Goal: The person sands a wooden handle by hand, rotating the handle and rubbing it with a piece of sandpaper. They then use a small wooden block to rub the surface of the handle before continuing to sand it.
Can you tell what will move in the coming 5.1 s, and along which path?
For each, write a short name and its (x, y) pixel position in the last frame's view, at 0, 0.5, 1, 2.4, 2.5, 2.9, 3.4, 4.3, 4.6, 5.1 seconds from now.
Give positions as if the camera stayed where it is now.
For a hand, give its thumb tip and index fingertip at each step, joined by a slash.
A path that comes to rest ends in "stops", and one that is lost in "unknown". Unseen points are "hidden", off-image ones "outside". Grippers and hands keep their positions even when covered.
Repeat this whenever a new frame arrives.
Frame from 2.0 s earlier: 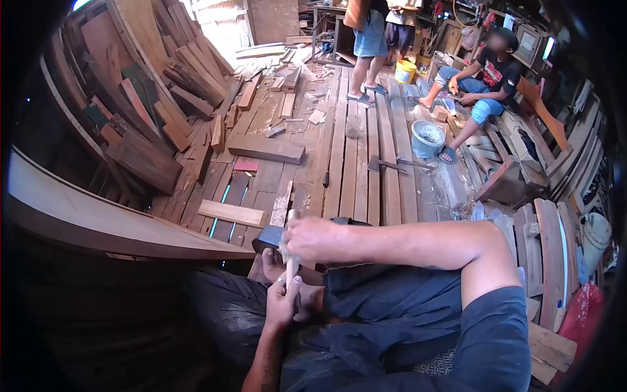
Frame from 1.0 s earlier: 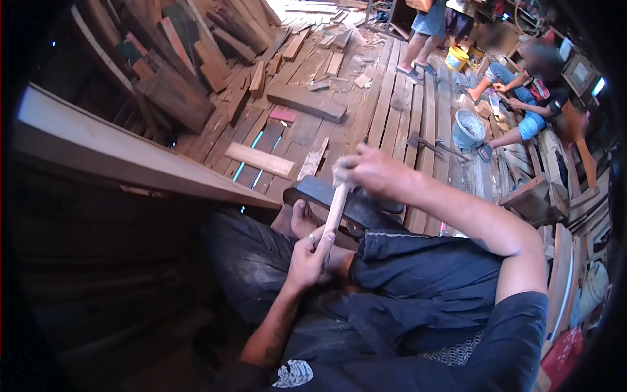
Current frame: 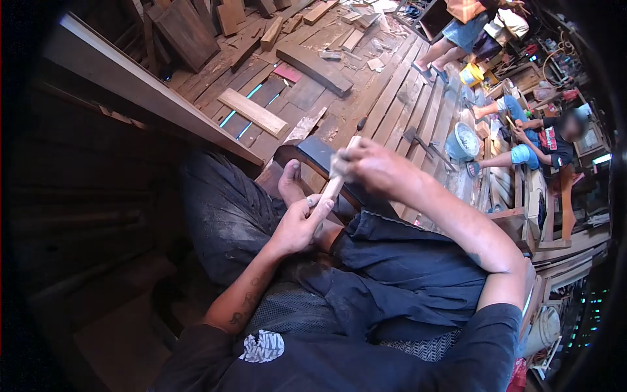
small piece of sandpaper: (339, 165) (330, 181) (327, 190) (345, 166) (345, 168) (339, 177) (356, 165) (367, 155) (359, 162) (362, 171)
left hand: (329, 203)/(335, 205) (331, 204)/(335, 201) (327, 203)/(336, 212) (332, 221)/(336, 199) (331, 219)/(337, 201) (328, 217)/(332, 198) (329, 217)/(332, 194) (330, 221)/(332, 197) stops
right hand: (361, 174)/(337, 167) (352, 181)/(327, 178) (350, 191)/(332, 187) (361, 176)/(348, 166) (363, 177)/(352, 167) (354, 188)/(345, 181) (366, 177)/(364, 167) (376, 171)/(377, 166) (365, 177)/(364, 169) (364, 173)/(374, 168)

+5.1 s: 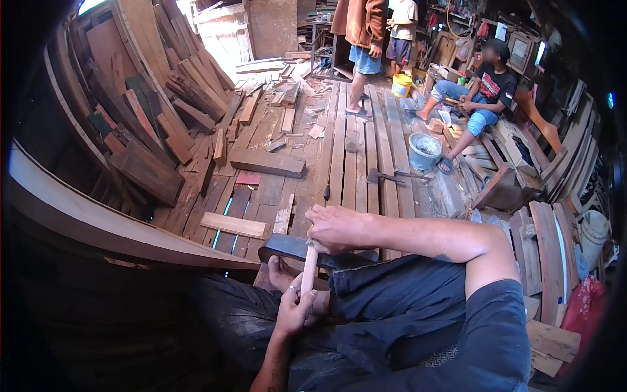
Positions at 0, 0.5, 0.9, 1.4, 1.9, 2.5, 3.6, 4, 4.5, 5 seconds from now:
small piece of sandpaper: (315, 243) (314, 246) (317, 239) (320, 239) (308, 263) (313, 248) (314, 245) (315, 239) (315, 238) (313, 244)
left hand: (313, 291)/(309, 273) (314, 292)/(309, 274) (316, 293)/(308, 274) (316, 291)/(309, 273) (315, 292)/(312, 276) (313, 292)/(313, 281) (315, 289)/(316, 287) (314, 290)/(315, 291) stops
right hand: (316, 245)/(325, 236) (317, 253)/(326, 244) (320, 242)/(329, 232) (332, 249)/(334, 237) (316, 266)/(319, 258) (320, 255)/(318, 241) (331, 250)/(321, 240) (329, 242)/(325, 236) (322, 245)/(323, 237) (315, 253)/(316, 246)

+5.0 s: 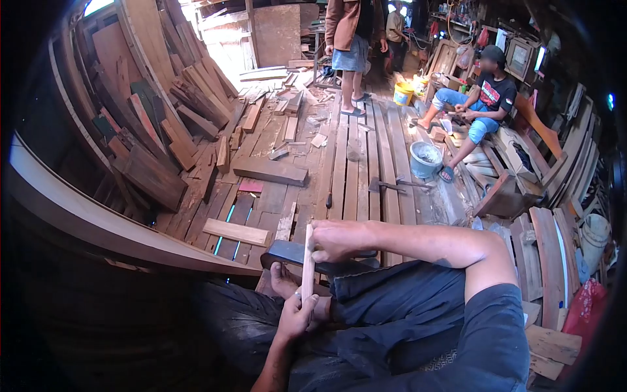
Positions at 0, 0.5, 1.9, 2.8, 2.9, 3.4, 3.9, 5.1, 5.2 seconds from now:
left hand: (315, 297)/(316, 300) (314, 297)/(317, 297) (314, 296)/(317, 294) (315, 295)/(311, 279) stops
right hand: (316, 259)/(317, 252) (317, 260)/(317, 252) (318, 249)/(314, 242) (316, 259)/(318, 253) (316, 259)/(318, 253) (316, 246)/(320, 241) (321, 248)/(325, 245) (318, 262)/(321, 256) (315, 258)/(317, 251)

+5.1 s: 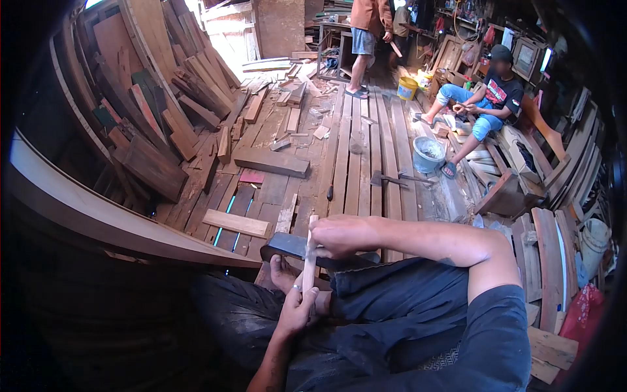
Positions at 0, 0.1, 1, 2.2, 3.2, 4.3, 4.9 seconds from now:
small piece of sandpaper: (312, 250) (313, 249) (316, 248) (315, 245) (313, 253) (312, 250) (313, 263)

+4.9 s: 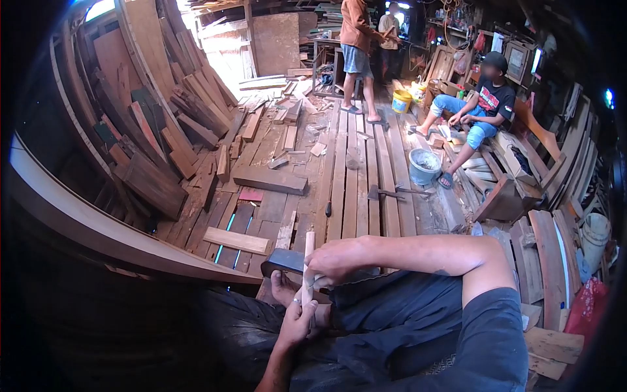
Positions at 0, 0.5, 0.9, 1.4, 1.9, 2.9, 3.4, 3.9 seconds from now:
small piece of sandpaper: (312, 276) (312, 259) (312, 258) (313, 278) (313, 260) (313, 258) (313, 275) (316, 258)
right hand: (321, 280)/(319, 275) (318, 266)/(322, 260) (318, 267)/(323, 256) (320, 281)/(324, 270) (317, 274)/(325, 263) (320, 262)/(328, 255) (322, 278)/(327, 271) (318, 263)/(325, 256)

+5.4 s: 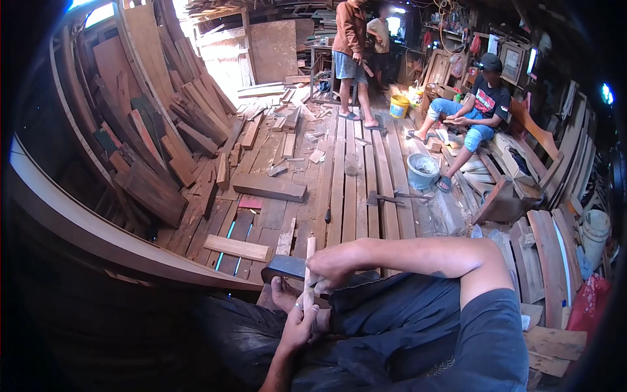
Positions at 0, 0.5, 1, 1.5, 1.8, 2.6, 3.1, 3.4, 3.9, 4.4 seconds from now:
small piece of sandpaper: (313, 284) (314, 257) (315, 282) (313, 263) (316, 263) (315, 263) (312, 276) (315, 271) (312, 272) (312, 263)
right hand: (321, 290)/(326, 280) (320, 264)/(327, 255) (323, 290)/(327, 281) (320, 272)/(324, 261) (321, 277)/(326, 270) (320, 273)/(331, 263) (315, 280)/(326, 272) (317, 275)/(328, 268) (319, 277)/(320, 273) (321, 268)/(322, 264)

